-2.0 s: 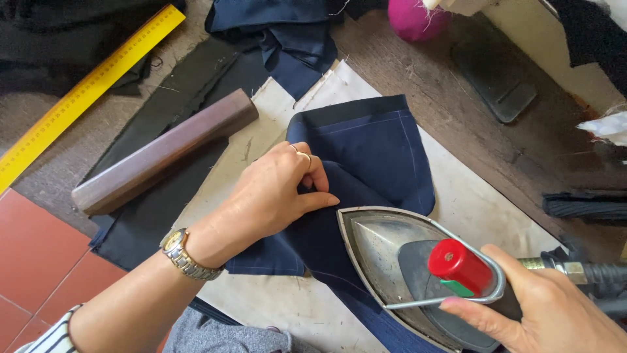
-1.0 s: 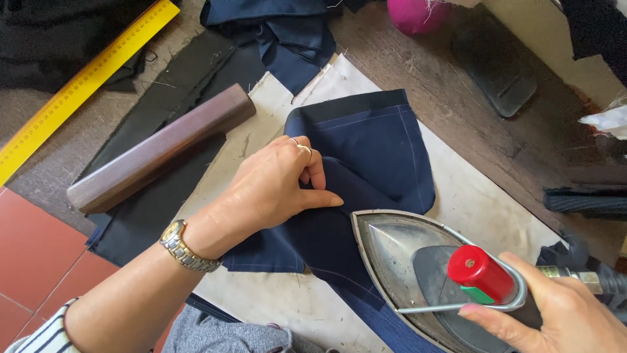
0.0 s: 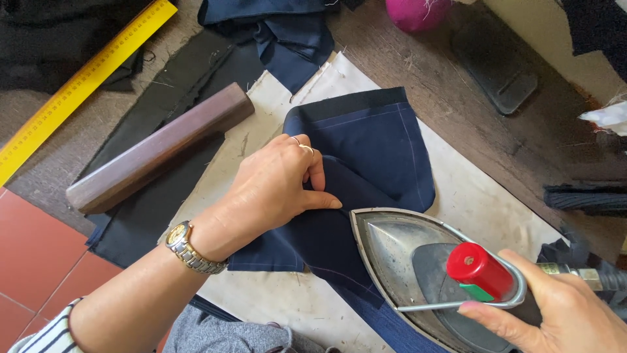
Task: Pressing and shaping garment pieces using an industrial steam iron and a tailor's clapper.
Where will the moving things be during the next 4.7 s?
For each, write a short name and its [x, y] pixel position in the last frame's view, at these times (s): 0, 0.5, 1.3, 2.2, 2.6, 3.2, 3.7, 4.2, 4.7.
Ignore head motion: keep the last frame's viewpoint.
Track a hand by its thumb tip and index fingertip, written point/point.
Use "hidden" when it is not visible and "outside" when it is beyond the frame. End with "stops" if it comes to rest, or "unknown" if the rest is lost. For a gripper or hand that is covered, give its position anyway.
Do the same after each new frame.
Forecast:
steam iron with red knob: [454, 280] [453, 281] [431, 266] [440, 266] [443, 266] [433, 266] [401, 252] [390, 269] [300, 250]
navy garment piece with chalk lines: [343, 183] [343, 184] [332, 178] [336, 178] [338, 179] [338, 180] [303, 174] [297, 181] [285, 181]
left hand: [338, 207]/[312, 193] [337, 207]/[314, 193] [305, 179]/[313, 179] [332, 202]/[312, 197] [333, 202]/[314, 196] [330, 200]/[314, 194] [258, 187]/[276, 171] [258, 183]/[265, 184] [259, 185]/[265, 189]
right hand: [465, 305]/[472, 274] [464, 307]/[473, 271] [450, 287]/[471, 250] [462, 292]/[470, 266] [462, 292]/[469, 262] [451, 279]/[458, 262] [434, 262]/[449, 255] [455, 289]/[479, 274] [418, 244]/[438, 243]

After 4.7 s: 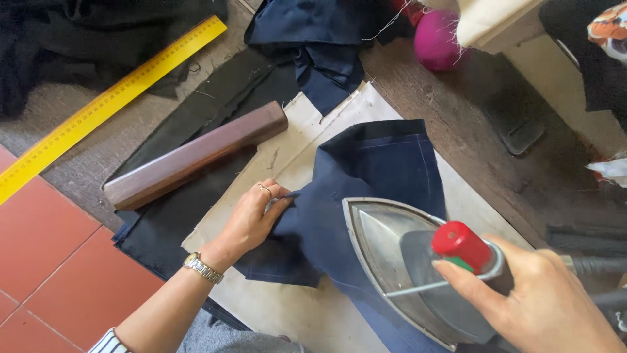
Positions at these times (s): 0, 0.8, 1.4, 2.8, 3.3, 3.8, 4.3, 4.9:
steam iron with red knob: [438, 270] [340, 201] [427, 266] [626, 273] [554, 245] [550, 254] stops
wooden tailor's clapper: [196, 156] [188, 160] [201, 90] [461, 244] [471, 252] [619, 198] [504, 301] [185, 195]
navy garment piece with chalk lines: [338, 201] [376, 297] stops
left hand: [288, 199]/[291, 203] [202, 172]/[197, 139] [189, 149]/[210, 115] [382, 263]/[412, 224] [375, 258]/[391, 215] [395, 192]/[447, 78] [373, 280]/[412, 237] [194, 199]/[162, 168]
right hand: [446, 271]/[463, 271] [290, 151]/[371, 172] [402, 237]/[434, 252] [582, 228]/[607, 275] [543, 208]/[545, 228] unknown

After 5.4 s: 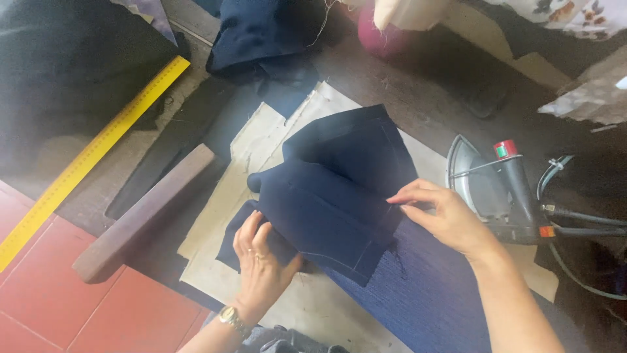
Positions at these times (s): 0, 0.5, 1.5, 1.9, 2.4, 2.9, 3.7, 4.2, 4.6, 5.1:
steam iron with red knob: [497, 193] [497, 193] [497, 193] [497, 193] [497, 193] [497, 193] [497, 193] [502, 196] [522, 185] [420, 205]
navy garment piece with chalk lines: [328, 191] [323, 200] [347, 235] [347, 232] [355, 221] [346, 180] [348, 220] [345, 220] [323, 220] [323, 220]
left hand: [297, 253]/[269, 225] [184, 242]/[187, 233] [270, 163]/[269, 172] [265, 158]/[266, 170] [260, 138]/[261, 145] [198, 248]/[218, 238] [269, 198]/[269, 175] [272, 169]/[267, 176] [302, 211]/[299, 176] [171, 254]/[174, 240]
right hand: [403, 207]/[388, 206] [461, 225]/[451, 227] [437, 231]/[429, 234] [439, 224]/[428, 230] [441, 227]/[442, 220] [540, 220]/[516, 201] [552, 210]/[550, 196] [514, 163]/[503, 178] [535, 149]/[538, 177] [421, 196]/[440, 197]

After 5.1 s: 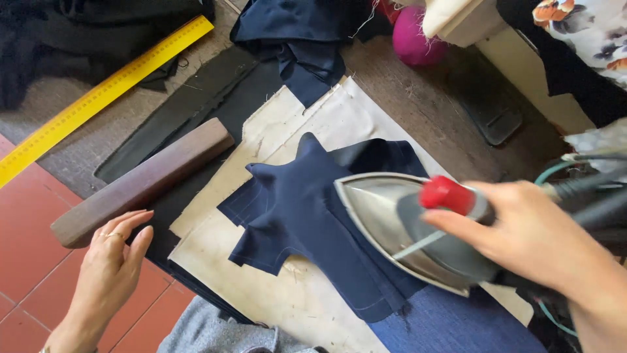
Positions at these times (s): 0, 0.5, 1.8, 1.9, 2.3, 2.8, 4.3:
steam iron with red knob: [431, 230] [379, 169] [296, 200] [279, 182] [422, 163] [517, 245] [498, 236]
wooden tailor's clapper: [143, 182] [143, 182] [137, 187] [138, 187] [117, 173] [333, 210] [192, 134]
navy garment piece with chalk lines: [323, 221] [323, 221] [323, 221] [323, 221] [323, 221] [323, 221] [362, 246]
left hand: [148, 231]/[153, 216] [235, 244]/[231, 210] [183, 186]/[159, 150] [182, 186]/[160, 150] [142, 201]/[123, 164] [341, 250]/[379, 221] [328, 288]/[299, 239]
right hand: [430, 220]/[447, 223] [359, 127]/[421, 151] [237, 178]/[314, 180] [219, 151]/[303, 154] [395, 104]/[414, 133] [519, 200]/[528, 231] [492, 218]/[459, 201]

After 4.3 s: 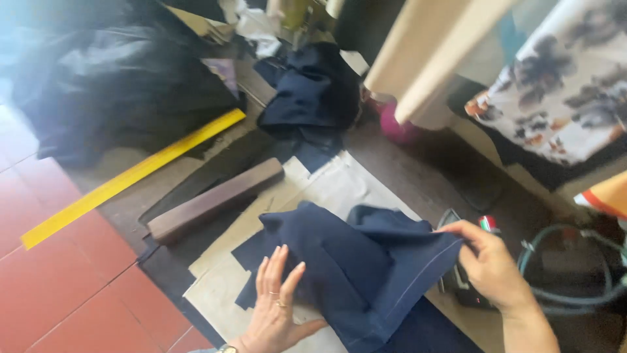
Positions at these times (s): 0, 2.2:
navy garment piece with chalk lines: [353, 270] outside
left hand: [328, 320]/[303, 264] outside
right hand: [459, 250]/[431, 236] outside

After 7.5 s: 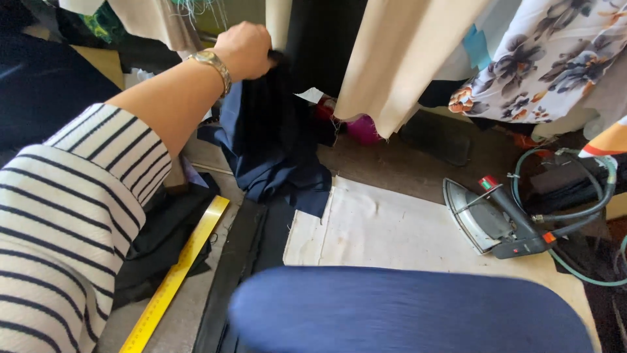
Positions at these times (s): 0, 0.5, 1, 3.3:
long dark navy garment piece: [269, 142] [258, 118] [405, 107] [389, 257]
left hand: [274, 63]/[256, 57] outside outside outside

